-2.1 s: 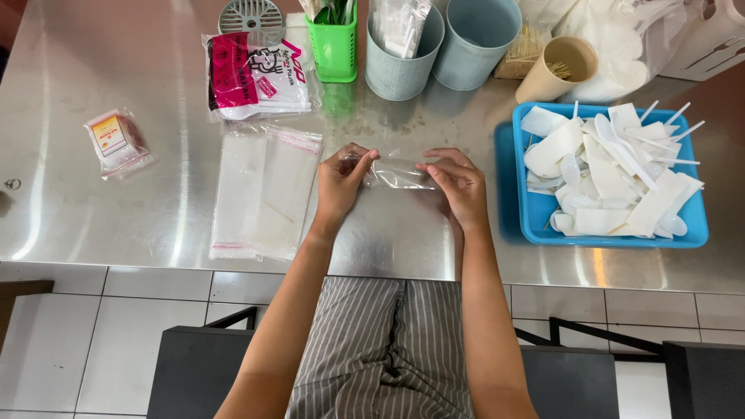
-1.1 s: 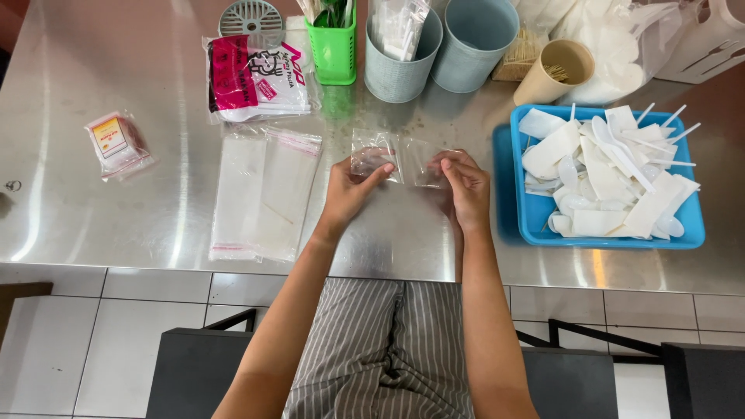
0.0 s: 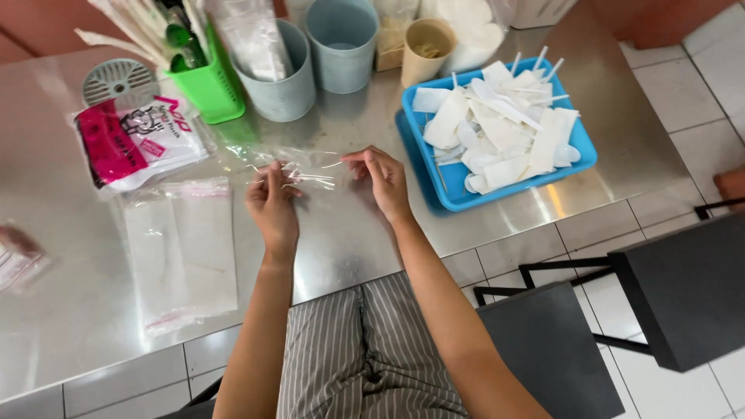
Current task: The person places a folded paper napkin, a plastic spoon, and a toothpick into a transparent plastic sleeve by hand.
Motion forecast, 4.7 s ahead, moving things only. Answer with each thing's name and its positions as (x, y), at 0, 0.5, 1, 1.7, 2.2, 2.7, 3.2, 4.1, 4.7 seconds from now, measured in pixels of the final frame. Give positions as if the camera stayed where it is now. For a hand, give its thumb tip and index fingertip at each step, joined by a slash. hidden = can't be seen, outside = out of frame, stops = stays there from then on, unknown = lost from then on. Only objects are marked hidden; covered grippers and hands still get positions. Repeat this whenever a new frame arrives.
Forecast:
folded white paper napkin: (551, 139) (551, 139) (551, 139) (554, 139) (433, 113) (348, 182) (342, 192) (339, 191) (337, 202)
left hand: (274, 164)/(282, 171) (268, 164)/(278, 173) (266, 165)/(277, 178) (270, 164)/(282, 175) (264, 162)/(274, 174) (254, 167)/(266, 174) (252, 171)/(264, 178) (258, 170)/(270, 175) (267, 168)/(280, 176)
right hand: (366, 149)/(343, 157) (381, 145)/(368, 145) (500, 159)/(496, 147) (559, 142)/(581, 127) (441, 116)/(463, 86) (353, 185)/(357, 165) (353, 198)/(332, 182) (350, 194)/(329, 187) (336, 189)/(345, 157)

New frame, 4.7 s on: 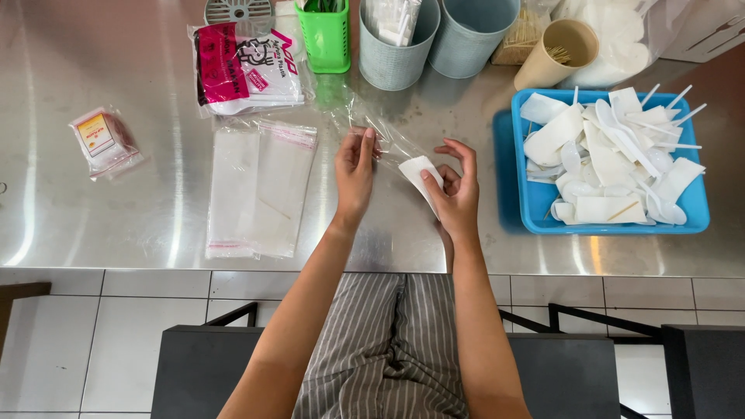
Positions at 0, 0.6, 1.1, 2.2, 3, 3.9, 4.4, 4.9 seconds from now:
folded white paper napkin: (425, 184) (426, 178) (428, 178) (420, 175) (419, 166) (399, 160) (389, 165) (389, 152)
left hand: (369, 130)/(377, 142) (389, 137)/(396, 134) (395, 141)/(401, 143) (364, 128)/(396, 138) (398, 142)/(398, 146) (384, 137)/(386, 140) (368, 120)/(384, 126) (394, 133)/(389, 114)
right hand: (429, 171)/(450, 142) (425, 169)/(434, 153) (426, 169)/(431, 171) (421, 171)/(425, 171) (423, 167)/(457, 160) (388, 188)/(393, 176) (384, 189)/(384, 177) (385, 186)/(386, 170)

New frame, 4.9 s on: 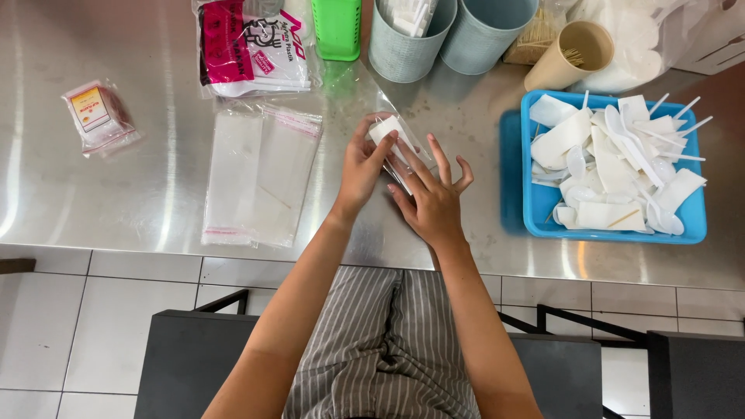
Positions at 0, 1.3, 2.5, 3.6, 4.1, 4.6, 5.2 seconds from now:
folded white paper napkin: (398, 147) (400, 139) (386, 124) (389, 117) (382, 118) stops
left hand: (403, 128)/(399, 108) (405, 128)/(406, 128) (381, 129)/(388, 141) (393, 120)/(403, 120) (376, 130)/(388, 133) (381, 130)/(393, 136) (375, 127)/(390, 138)
right hand: (390, 182)/(392, 165) (396, 178)/(397, 157) (397, 177)/(394, 150) (406, 172)/(405, 164) (394, 177)/(391, 146) (391, 177)/(393, 142) (387, 179)/(390, 144)

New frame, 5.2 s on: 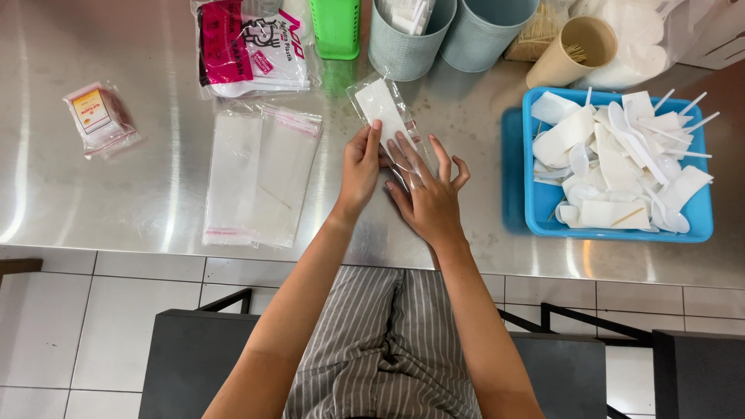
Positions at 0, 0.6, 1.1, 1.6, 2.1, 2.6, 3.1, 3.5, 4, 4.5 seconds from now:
folded white paper napkin: (383, 113) (391, 109) (392, 107) (381, 104) (388, 108) (369, 108) (372, 110) (378, 116) (372, 116) (367, 110)
white plastic spoon: (661, 209) (661, 209) (661, 209) (661, 209) (661, 209) (661, 209) (661, 209) (661, 209) (669, 205) (668, 158)
left hand: (375, 127)/(390, 137) (389, 122)/(412, 127) (385, 129)/(404, 134) (374, 129)/(391, 135) (385, 128)/(395, 138) (378, 111)/(382, 118) (380, 130)/(378, 147) (391, 124)/(389, 141) (384, 126)/(383, 140) (382, 122)/(381, 140)
right hand: (387, 180)/(389, 144) (390, 177)/(396, 142) (392, 175)/(398, 138) (389, 177)/(396, 149) (392, 177)/(399, 139) (407, 183)/(396, 162) (423, 194)/(413, 181) (601, 204)/(598, 187) (651, 196)/(657, 184) (660, 155)/(669, 159)

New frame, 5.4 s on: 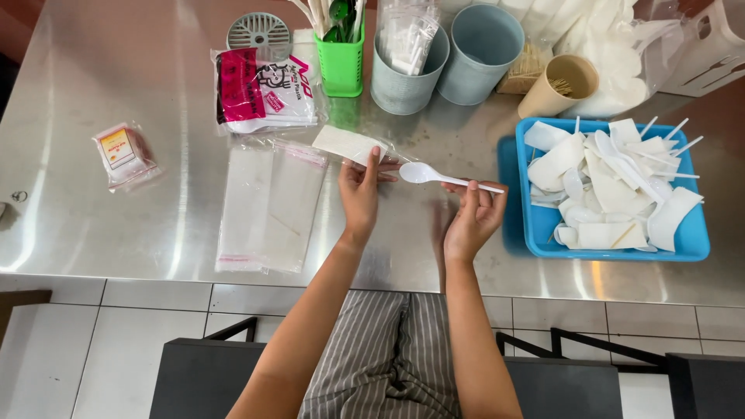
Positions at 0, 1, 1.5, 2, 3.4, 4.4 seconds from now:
transparent plastic sleeve: (368, 155) (381, 151) stops
white plastic spoon: (447, 179) (430, 173) (431, 169) (422, 165) (412, 162) (403, 161)
left hand: (375, 147)/(375, 157) (387, 148)/(382, 149) (394, 159)/(385, 154) stops
right hand: (475, 181)/(478, 189) (471, 179)/(452, 185) (469, 176)/(456, 168) (471, 177)/(467, 167) (461, 177)/(465, 178) (450, 178)/(454, 178)

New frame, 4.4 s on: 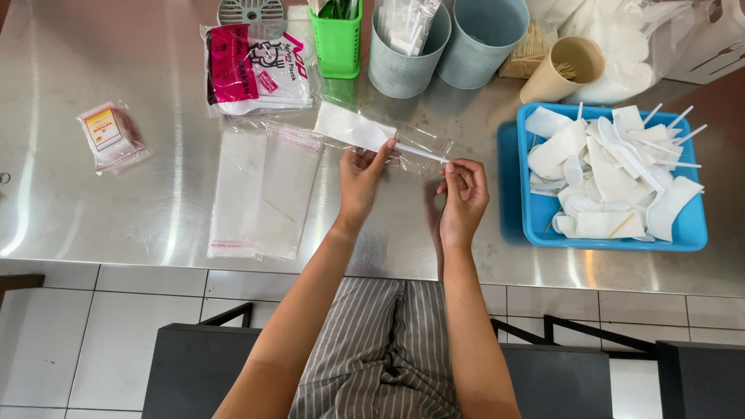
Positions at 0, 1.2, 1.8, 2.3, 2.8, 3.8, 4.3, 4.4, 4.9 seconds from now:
white plastic spoon: (400, 145) (392, 142) (387, 142) (381, 140) (378, 139) (379, 138) (364, 136) (361, 137) (367, 134)
left hand: (393, 144)/(384, 140) (395, 145)/(386, 145) (394, 146)/(383, 145) (397, 145)/(385, 143) (398, 148)/(390, 143) (398, 144)/(395, 150) (381, 142)/(382, 147) (377, 140)/(377, 146) (382, 139)/(374, 149)
right hand: (449, 163)/(453, 164) (443, 164)/(443, 161) (440, 164)/(437, 160) (434, 165)/(431, 158) (430, 166)/(429, 156) (434, 167)/(433, 156) (448, 180)/(447, 175) (471, 190)/(472, 186) (639, 222)/(648, 212)

